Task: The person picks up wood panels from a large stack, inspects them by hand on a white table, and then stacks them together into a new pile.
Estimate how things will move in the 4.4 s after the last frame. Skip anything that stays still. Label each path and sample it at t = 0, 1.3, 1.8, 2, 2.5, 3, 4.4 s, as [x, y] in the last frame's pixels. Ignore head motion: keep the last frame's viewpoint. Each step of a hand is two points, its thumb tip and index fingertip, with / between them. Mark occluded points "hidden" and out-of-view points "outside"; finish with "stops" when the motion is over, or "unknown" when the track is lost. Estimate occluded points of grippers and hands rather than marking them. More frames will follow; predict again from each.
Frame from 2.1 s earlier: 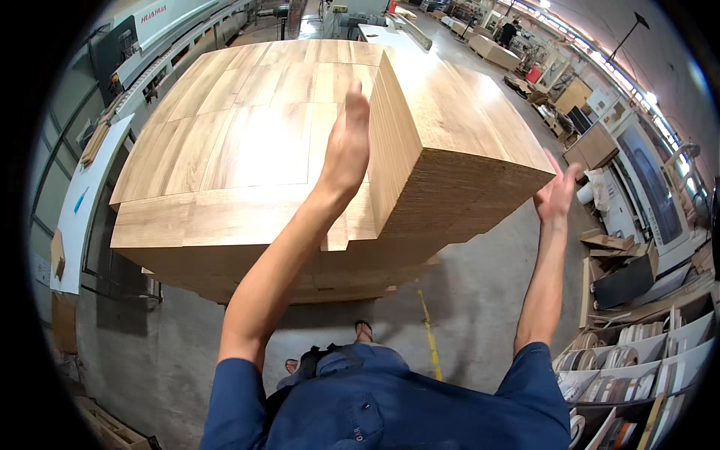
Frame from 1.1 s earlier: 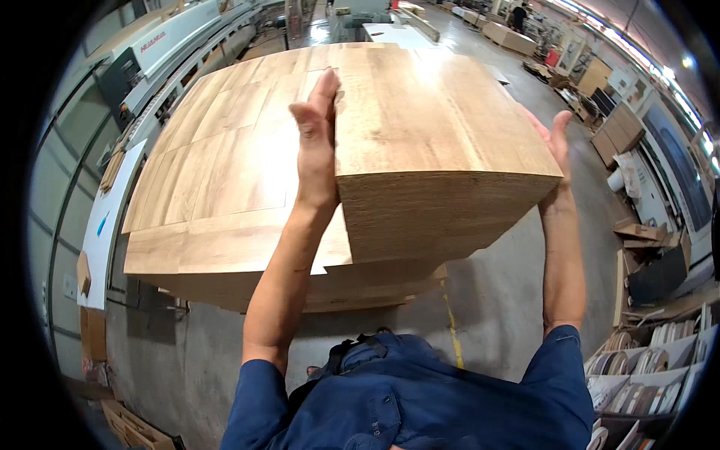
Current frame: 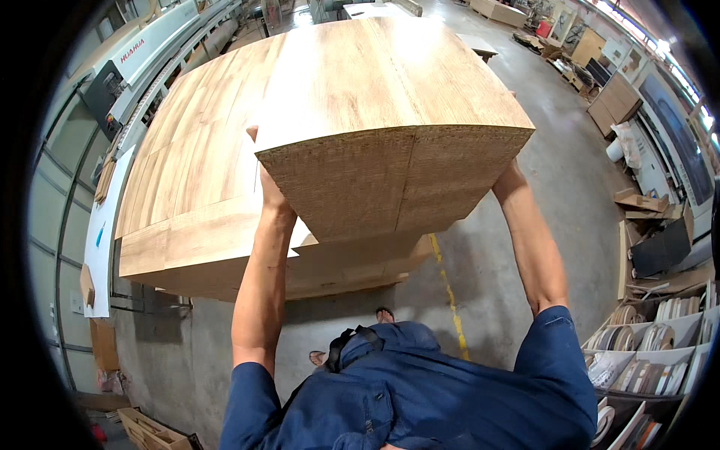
right hand: [510, 94]/[461, 86] [252, 319]/[260, 320] [159, 315]/[166, 317] [145, 295]/[150, 297] [129, 221]/[133, 223] [114, 166]/[119, 165] [115, 169]/[121, 171]

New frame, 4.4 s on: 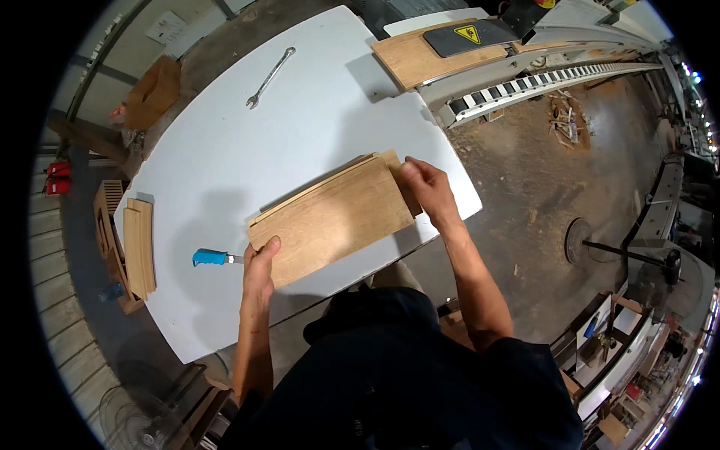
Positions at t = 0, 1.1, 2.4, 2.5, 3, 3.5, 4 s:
bundle of light wood panels: [332, 218] [319, 217] [318, 218] [313, 225] [307, 225] stops
left hand: [276, 240]/[274, 226] [317, 273]/[278, 208] [285, 265]/[253, 217] [263, 253]/[226, 227] [249, 253]/[249, 240] [239, 269]/[239, 255] [242, 269]/[244, 253]
right hand: [394, 173]/[399, 174] [386, 178]/[407, 149] [423, 162]/[437, 143] [414, 182]/[420, 168] [359, 192]/[392, 167] [355, 214]/[359, 190] [399, 195]/[406, 180]

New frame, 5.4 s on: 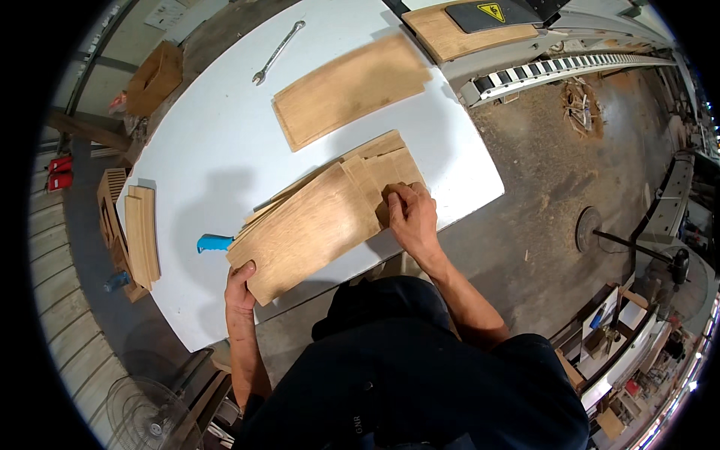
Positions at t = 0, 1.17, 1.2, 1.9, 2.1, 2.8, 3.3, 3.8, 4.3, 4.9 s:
bundle of light wood panels: [318, 218] [318, 219] [318, 218] [305, 218] [305, 218] [306, 222] [304, 222] [304, 220] [340, 212] [344, 196]
left hand: [252, 266]/[253, 244] [244, 268]/[246, 247] [244, 267]/[246, 246] [233, 277]/[233, 259] [233, 276]/[235, 258] [236, 276]/[237, 260] [234, 275]/[235, 258] [235, 276]/[235, 258] [284, 238]/[283, 221] [303, 240]/[285, 212]
right hand: [395, 194]/[391, 190] [411, 172]/[421, 168] [412, 170]/[423, 169] [409, 160]/[414, 159] [413, 149]/[420, 144] [390, 173]/[405, 134] [387, 193]/[424, 147] [399, 192]/[429, 153] [402, 179]/[421, 161] [411, 203]/[420, 141]

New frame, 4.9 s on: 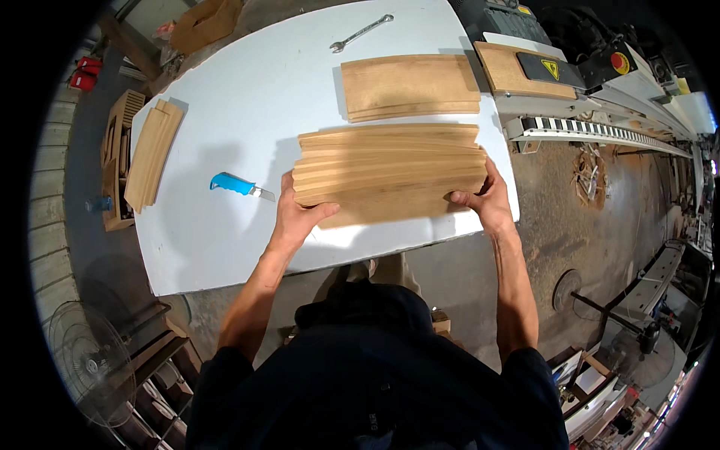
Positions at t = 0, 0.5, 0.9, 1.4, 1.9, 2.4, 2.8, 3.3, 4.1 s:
bundle of light wood panels: [389, 175] [387, 181] [389, 184] [397, 176] [342, 260] outside outside outside outside
left hand: [336, 205]/[324, 174] [333, 224]/[296, 161] [343, 224]/[300, 164] [347, 222]/[313, 167] [356, 353]/[268, 358] outside outside outside outside
right hand: [448, 201]/[467, 152] [436, 216]/[474, 149] [440, 213]/[470, 157] [465, 201]/[472, 178] [384, 207]/[367, 174] [395, 426]/[341, 422] outside outside outside

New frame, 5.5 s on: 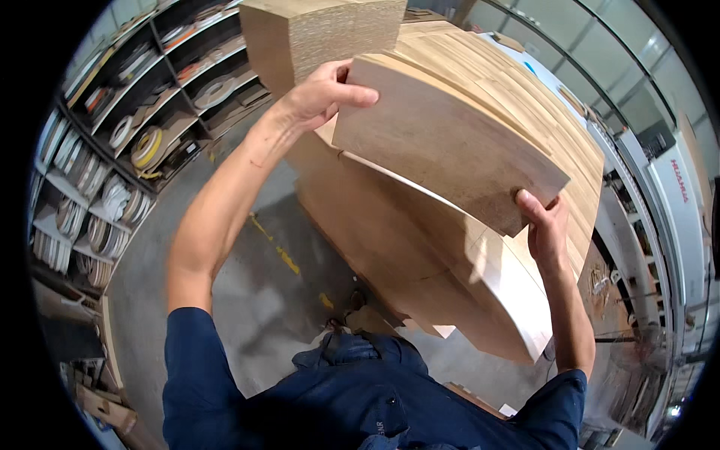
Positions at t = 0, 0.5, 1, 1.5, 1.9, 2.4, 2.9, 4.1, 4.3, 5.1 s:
bundle of light wood panels: [450, 143] [434, 171] [444, 180] [437, 169] [404, 156] [398, 162] [402, 152] [395, 137] [396, 138] [384, 134]
left hand: [374, 100]/[386, 72] [363, 162]/[378, 106] [371, 172]/[384, 123] [394, 119]/[400, 109] [395, 86]/[390, 96] [384, 96]/[378, 104] [373, 187]/[339, 157] [362, 167]/[330, 148] [363, 166]/[331, 147] [331, 102]/[302, 94]
right hand: [520, 197]/[524, 178] [476, 243]/[511, 222] [492, 254]/[504, 249] [506, 224]/[509, 225] [488, 182]/[471, 199] [482, 180]/[469, 199] [487, 226]/[490, 195] [465, 194]/[464, 183] [469, 194]/[467, 183] [398, 94]/[401, 99]

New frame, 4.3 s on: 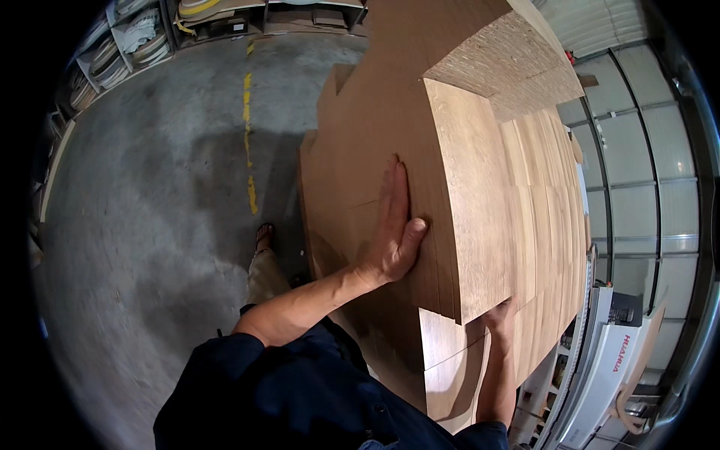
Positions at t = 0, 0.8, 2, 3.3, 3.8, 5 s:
bundle of light wood panels: [461, 202] [460, 198] [459, 204] [457, 205] [463, 199] [464, 232]
left hand: [422, 224]/[398, 166] [447, 132]/[412, 82] [418, 164]/[390, 117] [423, 209]/[398, 140] [446, 216]/[413, 148] [400, 55]/[378, 41]
right hand: [477, 289]/[481, 277] [500, 166]/[491, 162] [540, 201]/[496, 191] [547, 244]/[489, 215] [540, 248]/[490, 223] [535, 139]/[505, 134]

